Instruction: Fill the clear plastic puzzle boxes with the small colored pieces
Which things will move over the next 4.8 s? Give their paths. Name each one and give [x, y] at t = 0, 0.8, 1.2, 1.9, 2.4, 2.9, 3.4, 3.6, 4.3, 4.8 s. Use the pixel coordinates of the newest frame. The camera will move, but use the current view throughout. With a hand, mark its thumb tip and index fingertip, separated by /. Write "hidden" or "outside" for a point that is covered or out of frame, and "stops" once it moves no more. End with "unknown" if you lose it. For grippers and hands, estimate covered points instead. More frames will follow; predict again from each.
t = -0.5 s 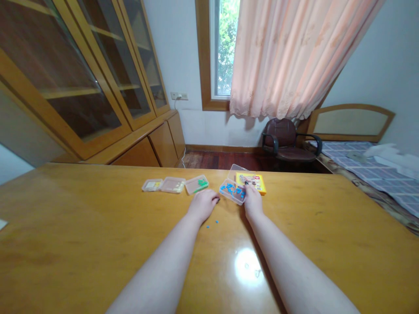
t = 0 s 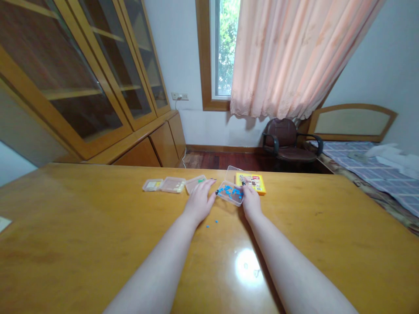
clear plastic box with blue pieces: [230, 193] [229, 194] [229, 194] [230, 194] [229, 195] [228, 196] [225, 203] [230, 195] [230, 195] [226, 203]
left hand: [215, 193]/[216, 181] [228, 213]/[223, 199] [219, 214]/[222, 202] [217, 207]/[214, 204] [217, 210]/[213, 209] [207, 194]/[207, 196] [216, 199]/[216, 196] [209, 199]/[206, 198] [211, 205]/[209, 210] [218, 201]/[219, 203]
right hand: [242, 186]/[239, 188] [242, 185]/[239, 191] [241, 186]/[237, 189] [242, 186]/[238, 190] [242, 186]/[238, 190] [240, 188]/[237, 191] [233, 191]/[233, 197] [242, 186]/[239, 190] [241, 187]/[238, 190] [234, 191]/[233, 197]

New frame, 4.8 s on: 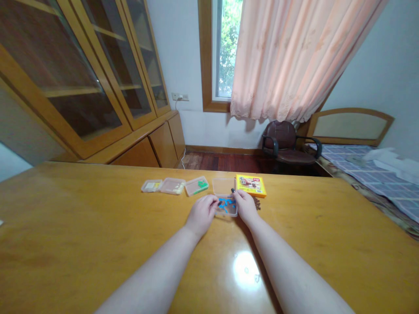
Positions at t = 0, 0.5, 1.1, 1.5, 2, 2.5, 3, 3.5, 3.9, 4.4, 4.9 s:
clear plastic box with blue pieces: [226, 206] [227, 199] [227, 200] [226, 206] [233, 194] [231, 195] [230, 196] [230, 197] [228, 199] stops
left hand: [217, 203]/[218, 205] [211, 208]/[205, 208] [211, 206]/[209, 210] [215, 201]/[215, 203] [218, 208]/[217, 194] [225, 219]/[225, 203] [212, 208]/[212, 207] stops
right hand: [233, 193]/[233, 200] [238, 190]/[236, 195] [238, 190]/[237, 195] [233, 194]/[232, 200] [245, 188]/[242, 189] [243, 188]/[240, 191] [242, 188]/[239, 192] [242, 188]/[239, 192] [239, 190]/[236, 193] stops

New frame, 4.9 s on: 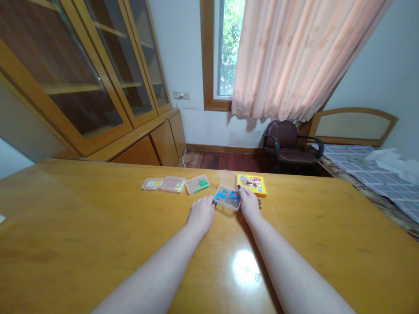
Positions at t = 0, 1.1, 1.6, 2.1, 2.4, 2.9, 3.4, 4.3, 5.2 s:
clear plastic box with blue pieces: [227, 197] [226, 199] [228, 197] [234, 193] [235, 192] [229, 197] [227, 201] [224, 197] [221, 198]
left hand: [213, 205]/[213, 205] [210, 196]/[215, 193] [211, 196]/[214, 191] [215, 202]/[216, 202] [213, 199]/[214, 201] [226, 209]/[216, 185] [226, 212]/[217, 188] [223, 207]/[214, 184] [216, 197]/[215, 189]
right hand: [239, 189]/[236, 193] [238, 190]/[236, 195] [240, 188]/[237, 191] [248, 187]/[243, 187] [249, 186]/[245, 185] [239, 187]/[235, 190] [248, 184]/[232, 190] [232, 192]/[226, 190] [226, 196]/[226, 192]

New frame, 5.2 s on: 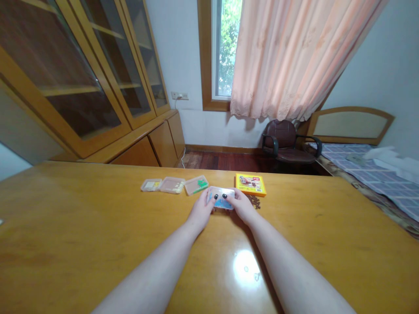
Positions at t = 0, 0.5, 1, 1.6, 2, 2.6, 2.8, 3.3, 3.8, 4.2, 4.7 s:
left hand: [216, 197]/[214, 190] [216, 196]/[213, 189] [223, 211]/[220, 189] [221, 210]/[216, 190] [216, 205]/[213, 190] [215, 204]/[214, 191] [216, 205]/[214, 191] [219, 209]/[222, 195] [216, 204]/[219, 198] [216, 205]/[218, 195] [217, 206]/[218, 193]
right hand: [225, 197]/[225, 192] [225, 197]/[225, 192] [225, 197]/[223, 195] [229, 194]/[229, 188] [225, 200]/[226, 186] [229, 194]/[226, 193] [226, 198]/[222, 200] [227, 197]/[223, 197] [226, 199]/[221, 200] stops

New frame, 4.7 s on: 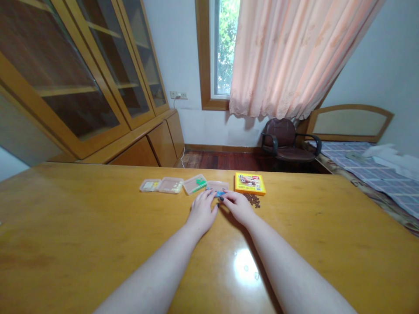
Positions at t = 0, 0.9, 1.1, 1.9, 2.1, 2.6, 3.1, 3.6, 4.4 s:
yellow hinged puzzle box: [249, 183] [249, 183] [249, 183] [249, 183] [249, 183] [249, 183] [249, 187] [245, 188] [231, 210]
left hand: [216, 205]/[217, 193] [216, 206]/[217, 193] [217, 208]/[218, 193] [218, 208]/[218, 192] [219, 209]/[218, 192] [219, 207]/[219, 193] [220, 205]/[218, 190] [216, 200]/[215, 189] [225, 214]/[222, 183]
right hand: [223, 200]/[219, 201] [223, 199]/[220, 202] [224, 199]/[219, 203] [236, 190]/[233, 186] [236, 191]/[243, 179] [237, 191]/[244, 182] [239, 193]/[244, 186] [243, 197]/[247, 181] [234, 217]/[231, 191]

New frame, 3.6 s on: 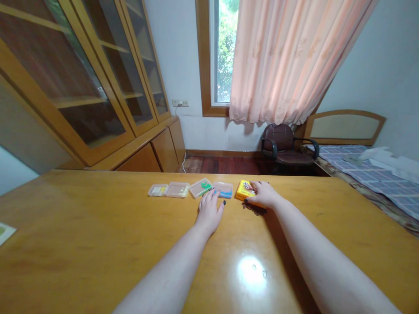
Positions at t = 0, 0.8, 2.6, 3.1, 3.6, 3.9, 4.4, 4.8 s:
yellow hinged puzzle box: [249, 191] [239, 210] [281, 188] [275, 188] [277, 187] [278, 186] [272, 187] [269, 188]
left hand: [222, 204]/[220, 192] [233, 215]/[228, 187] [271, 213]/[264, 198] [259, 239]/[258, 218] [268, 251]/[262, 222] [281, 245]/[267, 218] [233, 231]/[223, 208] [235, 203]/[229, 189]
right hand: [247, 200]/[250, 185] [241, 218]/[236, 194] [291, 188]/[287, 186] [286, 188]/[283, 187] [287, 188]/[284, 187] [289, 188]/[285, 188] [283, 187]/[279, 188] [281, 187]/[278, 188]

